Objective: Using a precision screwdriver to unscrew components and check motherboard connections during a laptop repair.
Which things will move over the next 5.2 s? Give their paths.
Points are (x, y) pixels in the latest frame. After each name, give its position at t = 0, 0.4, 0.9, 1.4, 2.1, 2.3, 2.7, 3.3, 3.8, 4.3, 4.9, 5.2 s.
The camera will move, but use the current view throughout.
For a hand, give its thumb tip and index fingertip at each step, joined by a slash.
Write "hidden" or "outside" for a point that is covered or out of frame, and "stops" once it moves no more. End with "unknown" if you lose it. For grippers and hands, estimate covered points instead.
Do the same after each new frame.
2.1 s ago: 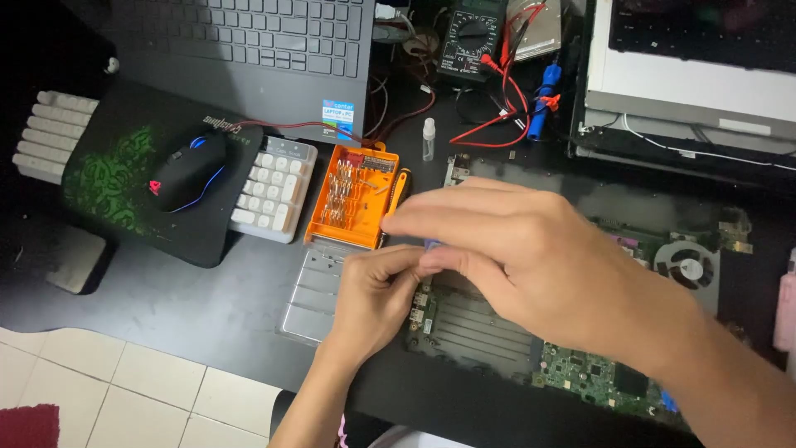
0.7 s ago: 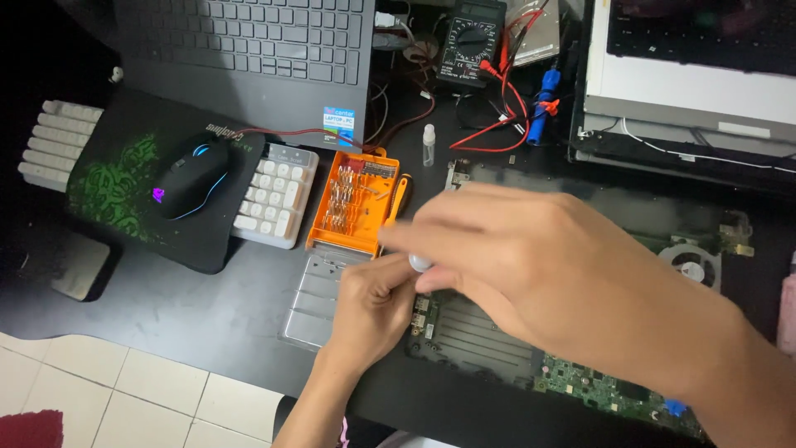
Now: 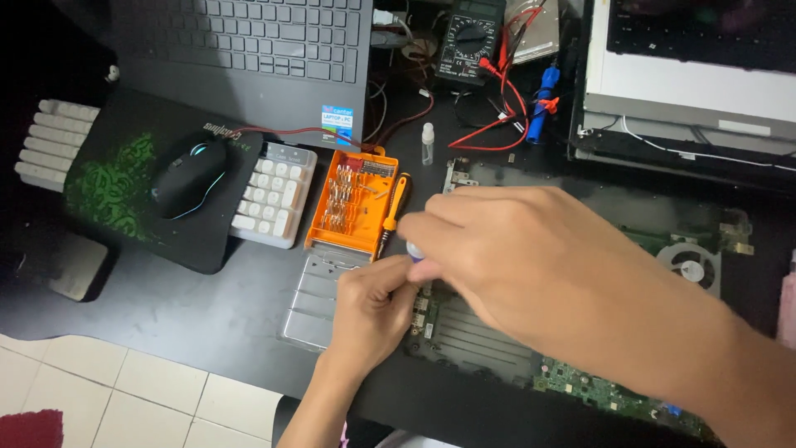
left hand: (415, 267)/(398, 299) (413, 270)/(411, 299) (415, 272)/(390, 303) (409, 277)/(393, 304) (415, 278)/(411, 307) (416, 271)/(402, 301) (418, 271)/(392, 302) (418, 272)/(395, 302) (411, 279)/(398, 307) (411, 280)/(381, 307) (411, 274)/(387, 304) (412, 279)/(388, 309)
right hand: (431, 262)/(468, 283) (437, 260)/(458, 282) (467, 257)/(445, 274) (483, 260)/(476, 289) (420, 279)/(466, 287) (474, 256)/(453, 275) (466, 253)/(482, 283) (484, 260)/(455, 278) (467, 275)/(450, 287) (470, 268)/(455, 295) (465, 264)/(450, 285) (466, 273)/(443, 286)

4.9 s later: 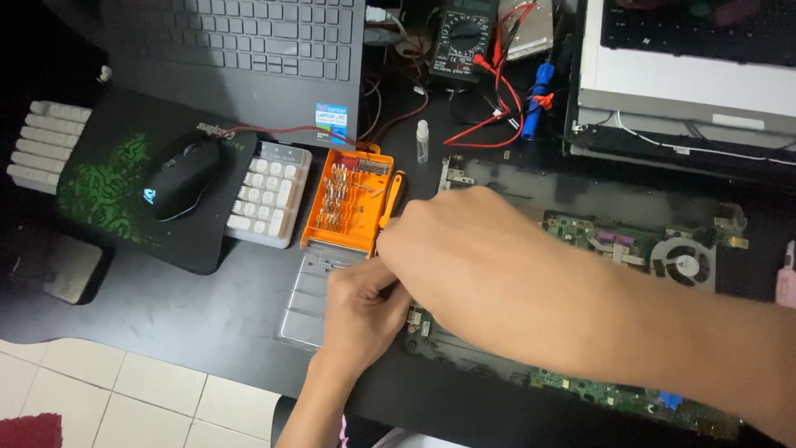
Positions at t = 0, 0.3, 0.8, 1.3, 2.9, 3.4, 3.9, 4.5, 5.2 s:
blue and grey screwdriver: hidden hidden (534, 298) (570, 279) hidden hidden (639, 289) (645, 283) (645, 279)
tiny black screw: hidden hidden hidden hidden hidden (495, 308) (477, 300) (468, 292) (489, 291)
left hand: (406, 272)/(382, 302) (407, 277)/(382, 307) (513, 341)/(514, 333) (490, 306)/(494, 299) (499, 316)/(513, 302) (498, 315)/(507, 307) (484, 309)/(491, 298) (473, 301)/(478, 286) (473, 309)/(467, 276)
right hand: (459, 261)/(444, 282) (460, 270)/(437, 284) (504, 324)/(531, 308) (547, 301)/(555, 287) unknown

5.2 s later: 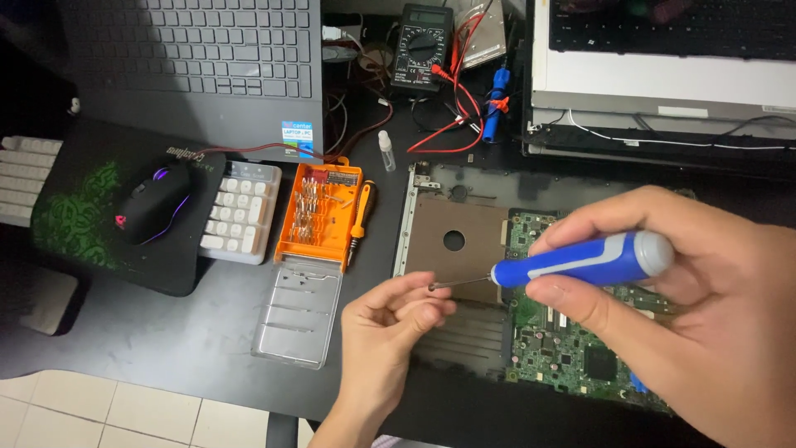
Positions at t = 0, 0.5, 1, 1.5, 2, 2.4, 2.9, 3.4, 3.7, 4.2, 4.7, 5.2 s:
blue and grey screwdriver: (570, 264) (461, 177) (415, 164) (393, 179) (394, 182) (398, 180) (393, 193) (374, 200) (375, 186) (384, 194) (379, 205) (383, 206)
left hand: (437, 308)/(431, 276) (400, 243)/(393, 212) (408, 212)/(408, 202) (398, 216)/(398, 223) (400, 219)/(400, 222) (403, 223)/(406, 214) (401, 223)/(393, 234) (395, 222)/(381, 241) (404, 220)/(398, 237) (407, 221)/(404, 236) (407, 223)/(391, 243) (410, 223)/(402, 235)
right hand: (532, 288)/(544, 247) (425, 212)/(446, 176) (386, 193)/(413, 179) (371, 211)/(397, 189) (372, 212)/(399, 191) (359, 205)/(430, 189) (380, 206)/(369, 181) (374, 187)/(349, 168) (367, 207)/(354, 166) (383, 206)/(364, 181) (403, 196)/(360, 190) (402, 190)/(382, 199)

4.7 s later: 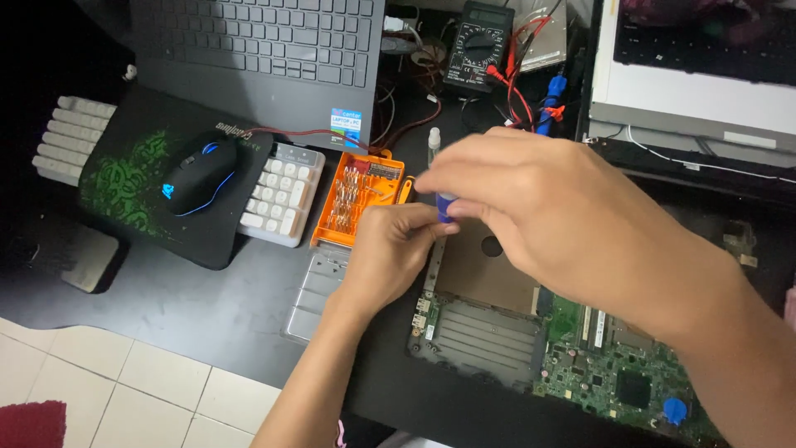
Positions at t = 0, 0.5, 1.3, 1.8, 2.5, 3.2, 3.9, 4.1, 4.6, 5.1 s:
blue and grey screwdriver: (445, 207) (449, 208) (450, 203) (455, 197) (491, 243) (531, 295) (548, 304) (553, 303) (606, 284) (637, 299)
left hand: (454, 226)/(436, 244) (458, 226)/(448, 238) (453, 228)/(449, 237) (455, 227)/(453, 233) (436, 224)/(426, 250) (497, 312)/(499, 317) (510, 317)/(508, 341) (520, 319)/(513, 339) (496, 320)/(495, 311) (502, 318)/(512, 311)
right hand: (471, 200)/(428, 190) (471, 195)/(448, 200) (455, 211)/(479, 225) (443, 214)/(500, 217) (421, 221)/(475, 212) (505, 332)/(522, 285) (521, 331)/(528, 294) (522, 332)/(529, 288) (565, 309)/(582, 259) (589, 326)/(608, 257)

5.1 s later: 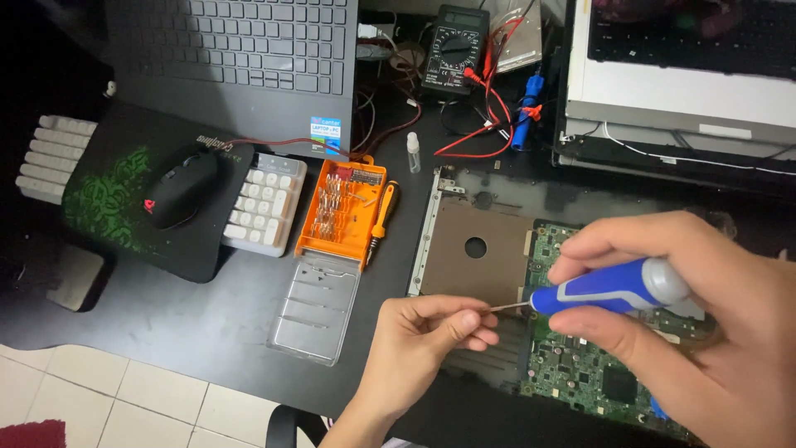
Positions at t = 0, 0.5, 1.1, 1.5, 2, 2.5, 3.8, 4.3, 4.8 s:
blue and grey screwdriver: (597, 290) (592, 292) (595, 291) (597, 290) (607, 281) (607, 281) hidden hidden (633, 289)
left hand: (480, 315)/(491, 308) (484, 320)/(490, 307) (478, 314)/(492, 303) (480, 318)/(495, 306) (461, 293)/(479, 281) (469, 302)/(478, 287) (480, 320)/(476, 293) (478, 328)/(475, 298) (476, 321)/(468, 290)
right hand: (553, 318)/(568, 249) (552, 320)/(560, 257) (552, 323)/(566, 257) (556, 320)/(570, 254) (570, 312)/(583, 241) (570, 311)/(586, 243) unknown

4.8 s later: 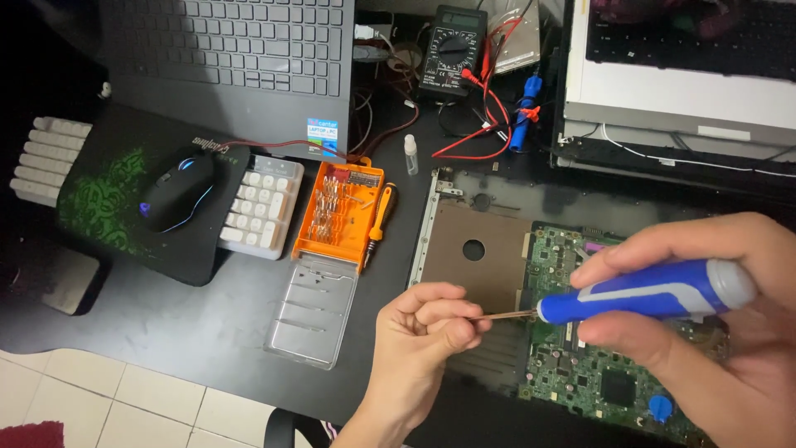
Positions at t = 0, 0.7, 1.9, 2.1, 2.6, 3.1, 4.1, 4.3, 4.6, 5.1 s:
blue and grey screwdriver: (626, 296) (618, 293) (491, 132) (463, 121) (440, 127) (435, 129) (424, 139) (424, 139) (420, 146) (425, 148)
left hand: (471, 326)/(463, 294) (465, 320)/(461, 285) (420, 176)/(429, 163) (429, 168)/(442, 159) (437, 179)/(436, 178) (434, 181)/(429, 190) (436, 183)/(433, 183) (435, 184)/(428, 188) stops
right hand: (580, 329)/(619, 256) (574, 324)/(610, 254) (452, 155)/(477, 119) (434, 144)/(452, 109) (413, 152)/(434, 124) (407, 157)/(426, 129) (431, 131)/(411, 109) (407, 162)/(435, 133) (419, 145)/(419, 123) (412, 154)/(445, 141)

